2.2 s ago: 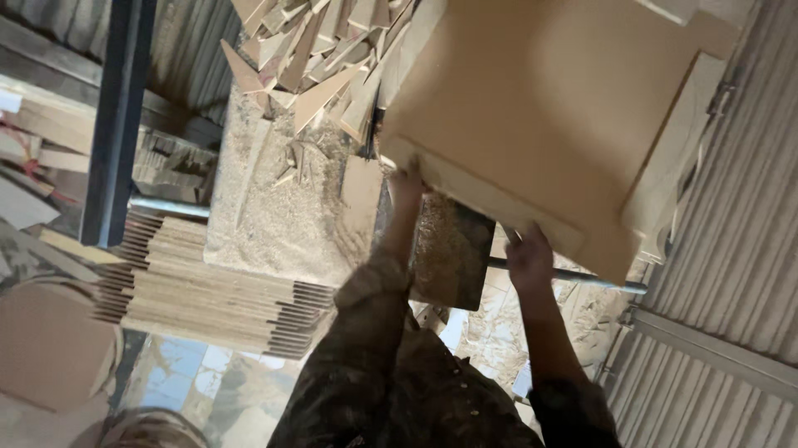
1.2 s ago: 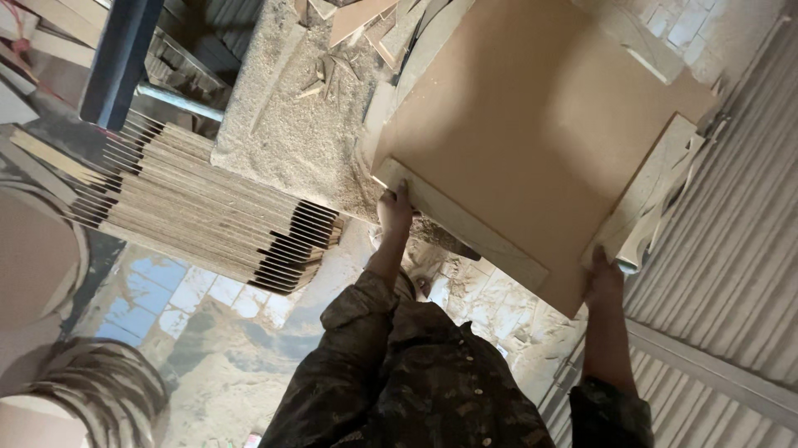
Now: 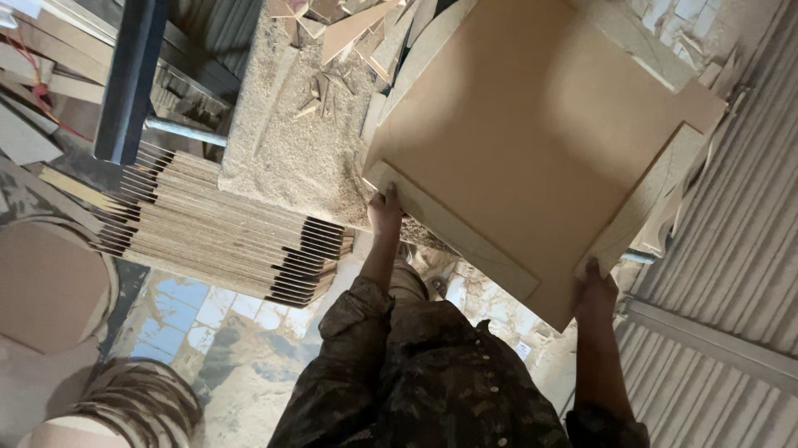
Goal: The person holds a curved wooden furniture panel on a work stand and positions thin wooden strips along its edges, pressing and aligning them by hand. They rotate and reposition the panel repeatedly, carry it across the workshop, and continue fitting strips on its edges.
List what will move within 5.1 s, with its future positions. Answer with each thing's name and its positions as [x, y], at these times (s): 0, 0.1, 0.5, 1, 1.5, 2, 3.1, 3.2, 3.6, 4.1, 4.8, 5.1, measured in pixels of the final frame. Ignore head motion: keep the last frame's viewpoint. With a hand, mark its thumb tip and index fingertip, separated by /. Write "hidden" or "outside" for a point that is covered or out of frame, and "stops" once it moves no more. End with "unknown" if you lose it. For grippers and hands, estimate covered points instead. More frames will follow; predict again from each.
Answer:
brown wooden panel with edge strips: [539, 137] [537, 138] [541, 139] [542, 124] [562, 80] [538, 132] [529, 130] [531, 130] [543, 101] [537, 135] [536, 133] [538, 118]
left hand: [392, 181]/[397, 188] [389, 178]/[395, 186] [416, 191]/[413, 197] [404, 156]/[407, 169] [425, 83]/[424, 108] [403, 160]/[401, 172] [403, 163]/[409, 174] [403, 158]/[408, 166] [411, 117]/[415, 136] [396, 154]/[403, 171] [396, 197]/[395, 205] [396, 175]/[393, 188]
right hand: [595, 258]/[587, 253] [592, 260]/[585, 255] [582, 259]/[577, 255] [559, 255]/[554, 249] [580, 208]/[576, 202] [560, 269]/[580, 247] [541, 252]/[541, 246] [541, 248]/[537, 245] [545, 218]/[543, 216] [525, 264]/[525, 254] [504, 264]/[502, 259] [501, 248]/[500, 246]

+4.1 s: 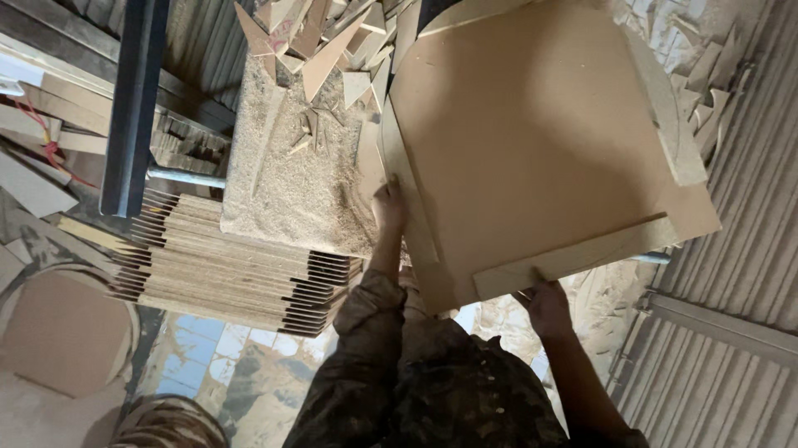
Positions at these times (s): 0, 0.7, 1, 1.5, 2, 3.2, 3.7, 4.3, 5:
brown wooden panel with edge strips: [534, 143] [533, 141] [533, 127] [533, 137] [525, 134] [519, 128] [544, 54] [518, 136] [518, 141]
left hand: [393, 175]/[402, 191] [398, 220]/[397, 227] [395, 198]/[394, 210] [396, 213]/[389, 214] [371, 177]/[370, 188] [416, 215]/[425, 224] [441, 150]/[424, 107] [417, 222]/[421, 238] [415, 218]/[421, 230]
right hand: [536, 274]/[535, 263] [514, 275]/[512, 270] [509, 259]/[508, 257] [504, 273]/[501, 268] [519, 269]/[505, 265] [521, 250]/[520, 245] [529, 162]/[527, 160] [696, 283]/[652, 265] [647, 223]/[640, 217]

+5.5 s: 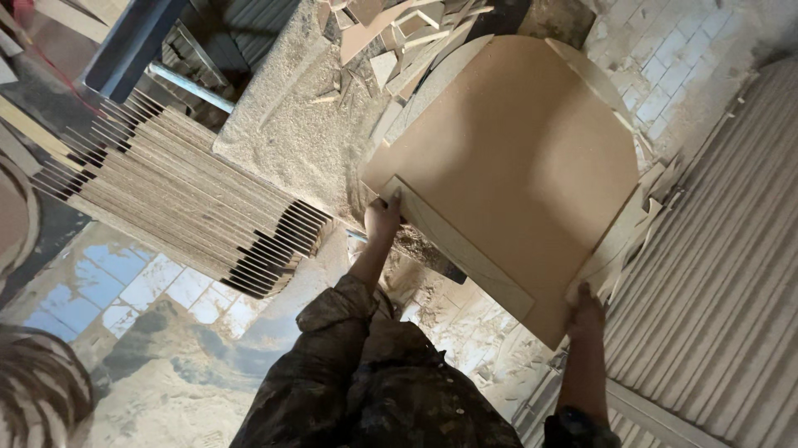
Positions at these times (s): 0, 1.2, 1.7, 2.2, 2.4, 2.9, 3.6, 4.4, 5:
brown wooden panel with edge strips: [511, 172] [503, 180] [512, 171] [538, 132] [543, 122] [517, 168] [515, 164] [514, 167] [522, 144]
left hand: [399, 189]/[398, 208] [412, 206]/[408, 221] [411, 194]/[404, 203] [434, 129]/[425, 141] [443, 112]/[431, 131] [408, 185]/[403, 189] [414, 148]/[404, 167] [414, 186]/[404, 191] [426, 145]/[417, 157]
right hand: [589, 277]/[582, 277] [558, 298]/[552, 292] [548, 298]/[540, 292] [552, 265]/[547, 260] [555, 248]/[552, 245] [541, 301]/[535, 293] [543, 279]/[547, 271] [527, 284]/[523, 279] [522, 265]/[522, 260]

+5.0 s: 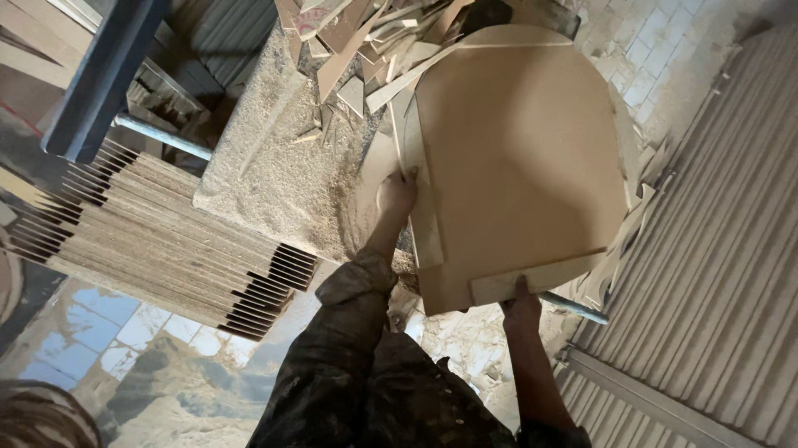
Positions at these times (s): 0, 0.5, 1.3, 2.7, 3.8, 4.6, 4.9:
brown wooden panel with edge strips: [514, 156] [517, 169] [513, 181] [524, 156] [512, 178] [504, 182] [503, 180]
left hand: [416, 165]/[407, 177] [407, 185]/[400, 197] [395, 230]/[380, 237] [395, 176]/[387, 182] [372, 179]/[364, 194] [400, 279]/[398, 294] [391, 263]/[397, 280]
right hand: [523, 277]/[523, 270] [519, 295]/[515, 288] [484, 311]/[483, 301] [481, 272]/[480, 272] [516, 301]/[513, 297] [484, 303]/[481, 295] [477, 300]/[473, 292]

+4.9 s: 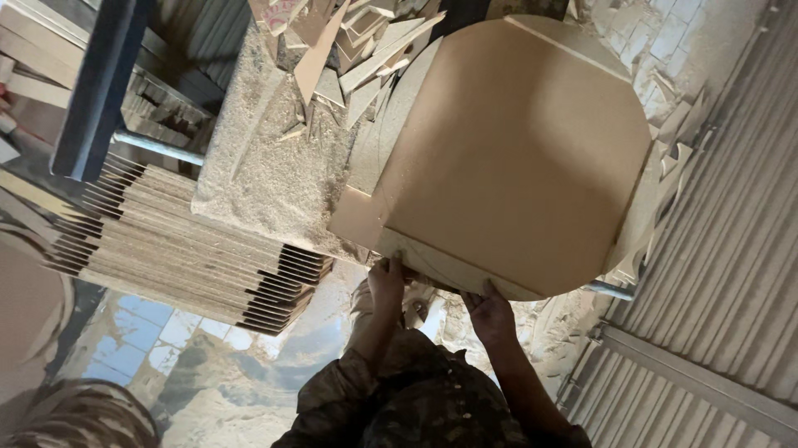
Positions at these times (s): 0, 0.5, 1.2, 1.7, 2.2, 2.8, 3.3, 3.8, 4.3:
brown wooden panel with edge strips: [509, 156] [528, 117] [524, 114] [513, 147] [516, 152] [508, 153] [516, 144] [530, 106] [520, 145]
left hand: [398, 252]/[406, 268] [407, 200]/[405, 217] [413, 200]/[411, 215] [394, 232]/[398, 244] [391, 227]/[394, 240] [379, 209]/[384, 223] [416, 214]/[412, 225] [426, 148]/[418, 163] [412, 210]/[406, 224]
right hand: [490, 283]/[487, 275] [496, 239]/[492, 232] [563, 244]/[538, 237] [611, 250]/[592, 245] [607, 262]/[590, 255] [583, 274]/[564, 279] [567, 272]/[551, 274] [571, 231]/[558, 235] [583, 264]/[569, 259]

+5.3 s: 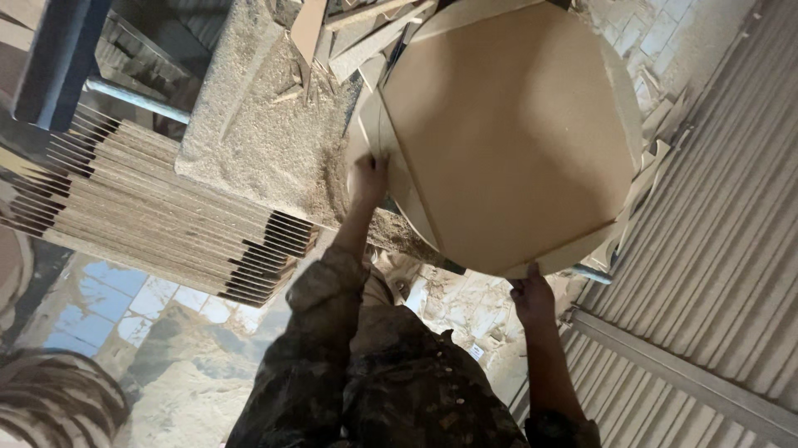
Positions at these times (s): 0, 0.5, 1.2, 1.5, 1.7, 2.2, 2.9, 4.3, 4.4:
brown wooden panel with edge strips: [505, 134] [509, 126] [532, 89] [515, 130] [520, 128] [516, 133] [522, 116] [512, 139] [515, 141]
left hand: [387, 150]/[384, 165] [402, 164]/[396, 173] [420, 95]/[411, 113] [397, 149]/[393, 164] [394, 134]/[390, 147] [397, 161]/[392, 167] [403, 118]/[396, 130] [389, 155]/[387, 172] [388, 162]/[386, 176]
right hand: [535, 265]/[518, 264] [522, 253]/[514, 264] [533, 208]/[522, 214] [511, 265]/[503, 257] [493, 266]/[493, 252] [482, 259]/[477, 254] [474, 232]/[467, 228] [488, 273]/[490, 262] [498, 271]/[492, 266]

